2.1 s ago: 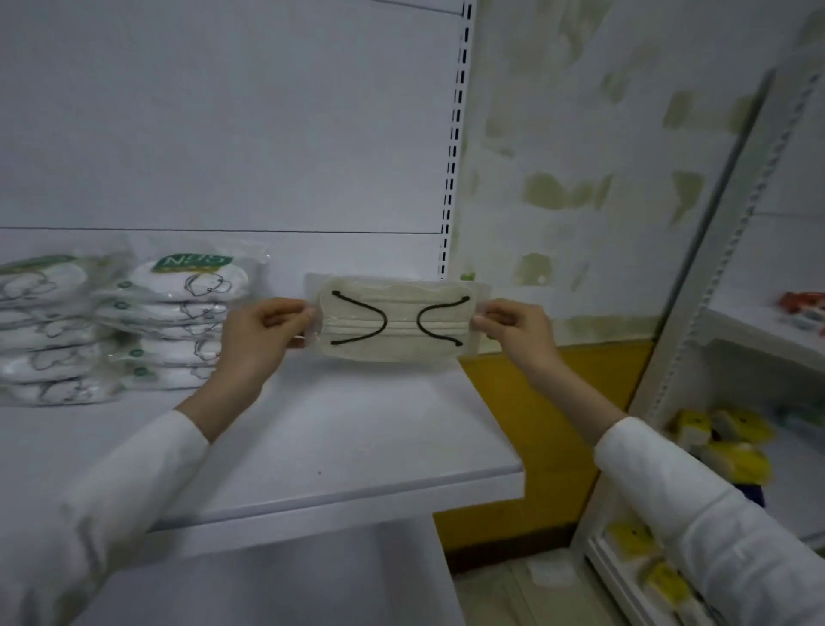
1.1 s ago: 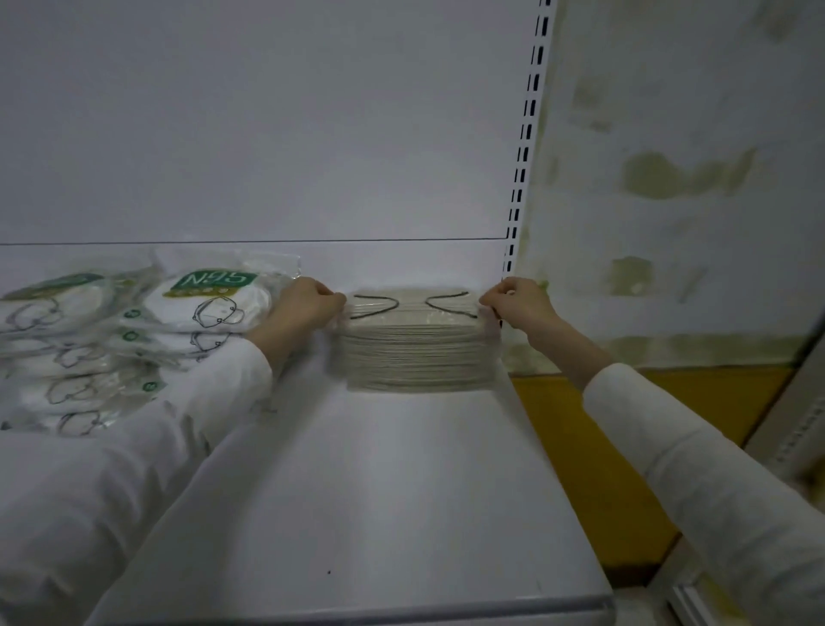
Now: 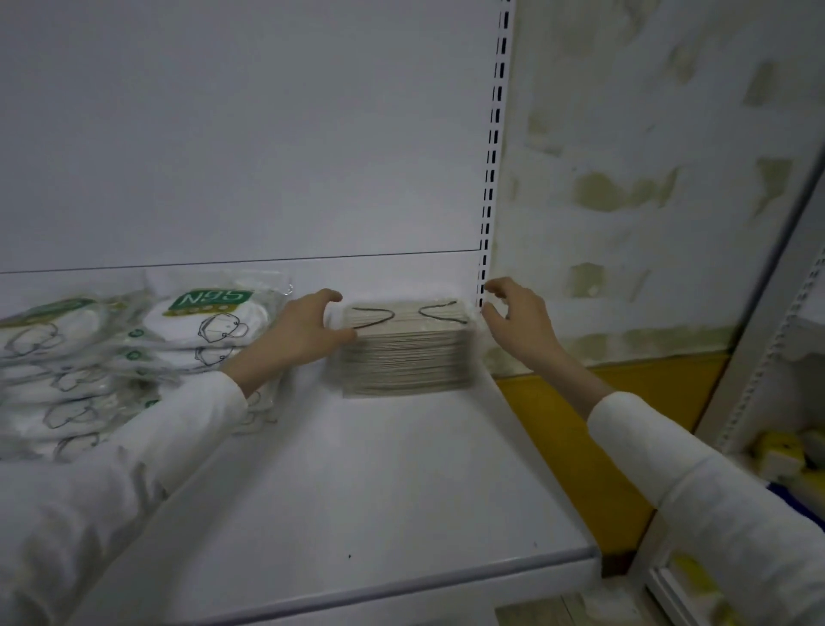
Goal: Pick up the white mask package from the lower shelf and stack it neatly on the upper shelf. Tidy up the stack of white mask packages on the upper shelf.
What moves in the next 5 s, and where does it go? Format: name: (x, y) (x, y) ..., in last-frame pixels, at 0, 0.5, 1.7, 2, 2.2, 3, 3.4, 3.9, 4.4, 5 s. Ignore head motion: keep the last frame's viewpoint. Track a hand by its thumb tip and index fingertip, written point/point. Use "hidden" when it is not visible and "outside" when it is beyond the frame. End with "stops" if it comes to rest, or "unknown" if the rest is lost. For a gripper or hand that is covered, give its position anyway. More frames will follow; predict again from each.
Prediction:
left hand: (357, 327)/(340, 290) (268, 466)/(272, 455) unknown
right hand: (485, 302)/(487, 284) (419, 395)/(412, 358) outside outside outside outside outside outside outside outside

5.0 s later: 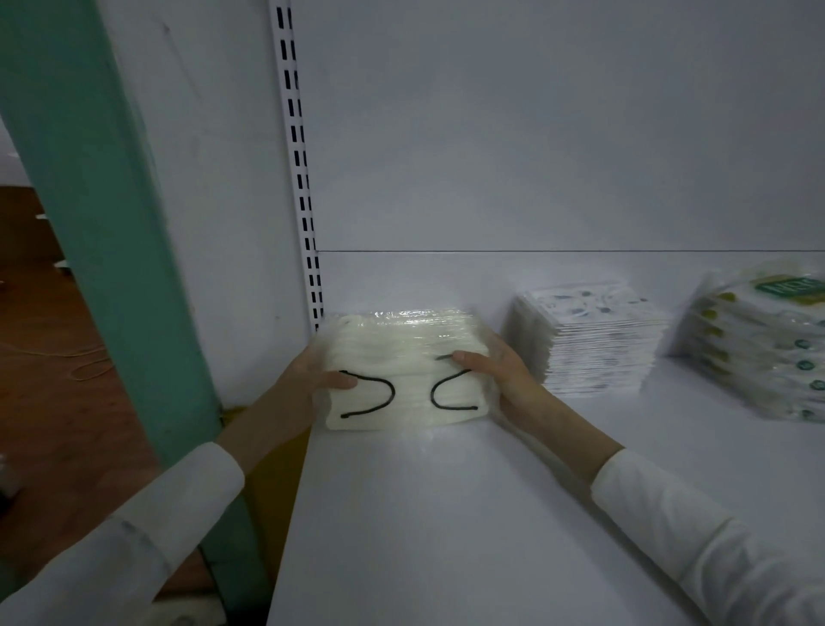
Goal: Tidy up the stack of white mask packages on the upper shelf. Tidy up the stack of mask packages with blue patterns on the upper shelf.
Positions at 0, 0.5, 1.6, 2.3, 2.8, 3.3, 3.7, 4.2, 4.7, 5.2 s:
left hand: (361, 389)/(363, 339) (330, 328)/(360, 344) (324, 314)/(348, 338) (331, 317)/(356, 337) (330, 321)/(353, 334) (336, 325)/(359, 339) (308, 348)/(311, 321) (420, 366)/(436, 364) (631, 337)/(646, 327) (573, 298)/(564, 291)
right hand: (450, 365)/(449, 336) (484, 321)/(452, 338) (485, 315)/(464, 332) (478, 316)/(452, 336) (482, 320)/(457, 336) (474, 329)/(453, 346) (472, 326)/(474, 294) (566, 379)/(547, 341) (761, 366)/(734, 332) (712, 317)/(688, 305)

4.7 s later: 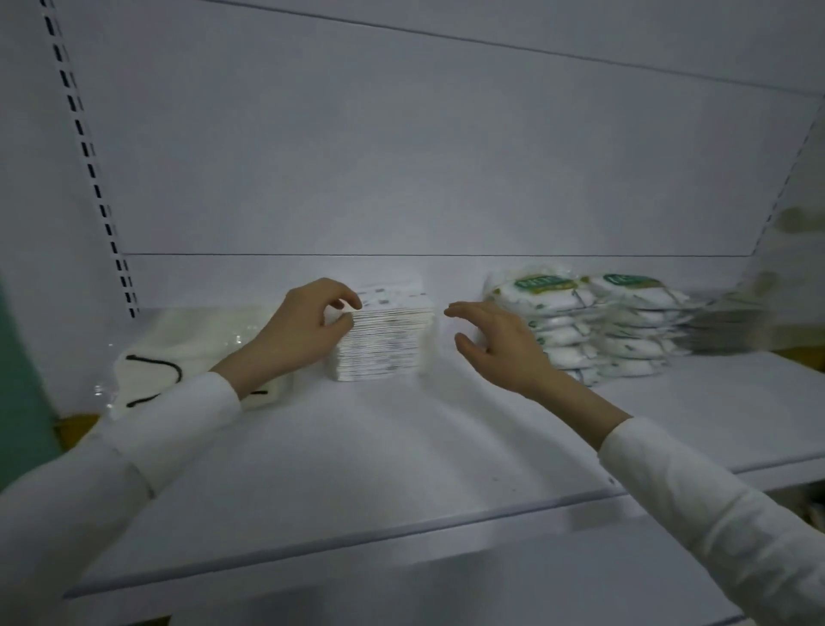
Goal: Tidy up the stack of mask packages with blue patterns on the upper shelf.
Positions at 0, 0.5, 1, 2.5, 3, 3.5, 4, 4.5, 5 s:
stack of blue-patterned mask packages: (380, 333) (380, 333) (383, 330) (397, 352) (396, 354) stops
left hand: (349, 314)/(361, 306) (337, 289)/(337, 285) (344, 308)/(341, 317) (354, 374)/(355, 315) (376, 383)/(359, 324) (377, 372)/(353, 330) (360, 333)/(365, 339) (333, 312)/(336, 325) (327, 314)/(361, 321)
right hand: (457, 335)/(448, 311) (452, 303)/(443, 296) (409, 298)/(429, 314) (430, 375)/(429, 318) (426, 383)/(420, 322) (429, 368)/(418, 327) (421, 350)/(426, 329) (459, 299)/(441, 319) (441, 314)/(416, 325)

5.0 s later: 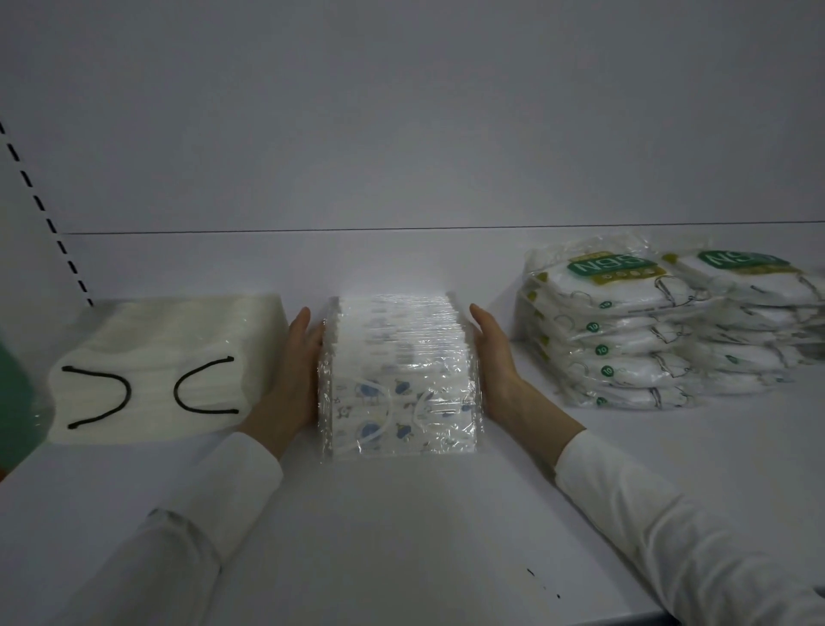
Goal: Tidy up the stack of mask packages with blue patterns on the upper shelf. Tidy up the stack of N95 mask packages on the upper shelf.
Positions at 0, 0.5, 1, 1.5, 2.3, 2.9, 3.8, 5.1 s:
stack of N95 mask packages: (610, 327) (610, 327) (610, 327) (610, 327) (610, 327) (610, 327) (605, 331) (576, 362)
left hand: (315, 310)/(360, 318) (321, 311)/(358, 317) (313, 317)/(362, 331) (321, 320)/(359, 334) (395, 302)/(408, 306) (638, 271)/(642, 274) (602, 294)/(592, 328) (619, 358)/(508, 302)
right hand: (467, 309)/(432, 323) (461, 310)/(434, 325) (467, 313)/(432, 324) (467, 319)/(432, 335) (517, 292)/(500, 270) (789, 257)/(762, 249) (639, 288)/(646, 283) (646, 345)/(591, 328)

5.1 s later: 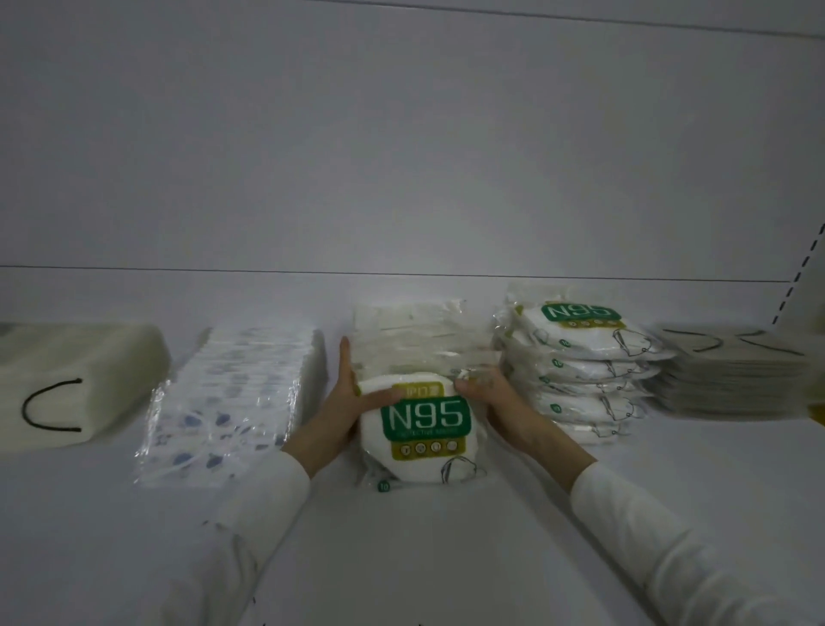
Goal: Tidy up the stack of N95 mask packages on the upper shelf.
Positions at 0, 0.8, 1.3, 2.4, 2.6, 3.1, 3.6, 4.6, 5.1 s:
left hand: (408, 398)/(363, 341) (395, 366)/(402, 360) (362, 346)/(394, 357) (363, 354)/(389, 356) (332, 326)/(370, 337) (351, 334)/(390, 343) (356, 349)/(391, 362) (594, 294)/(611, 296) (580, 305)/(547, 302)
right hand: (442, 387)/(440, 371) (446, 348)/(437, 347) (472, 357)/(439, 361) (448, 388)/(463, 351) (487, 354)/(474, 345) (487, 336)/(460, 341) (491, 348)/(454, 356) (699, 300)/(686, 270) (673, 308)/(657, 305)

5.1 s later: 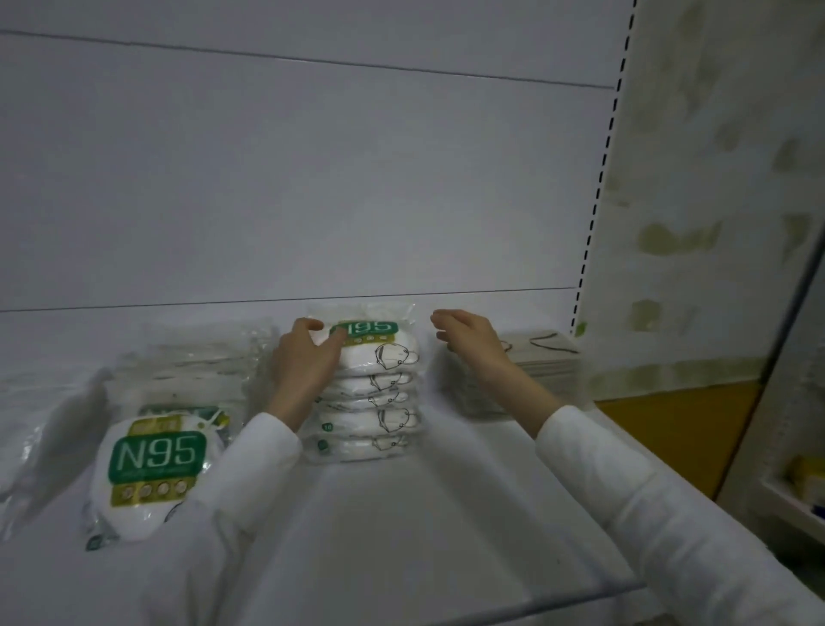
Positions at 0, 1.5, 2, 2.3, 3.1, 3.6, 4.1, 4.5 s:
stack of N95 mask packages: (367, 386) (358, 412) (347, 416) (338, 414) (339, 417) (334, 426) (332, 412) (305, 419)
left hand: (342, 323)/(325, 322) (334, 372)/(342, 377) (321, 384)/(315, 380) (314, 373)/(313, 379) (309, 389)/(322, 400) (303, 449)/(301, 423) (296, 434)/(271, 414) (104, 444)/(107, 429)
right hand: (428, 319)/(425, 318) (383, 375)/(361, 392) (377, 375)/(351, 392) (373, 377)/(345, 396) (349, 402)/(359, 391) (349, 405)/(366, 386) (365, 377)/(407, 354) (317, 390)/(302, 370)

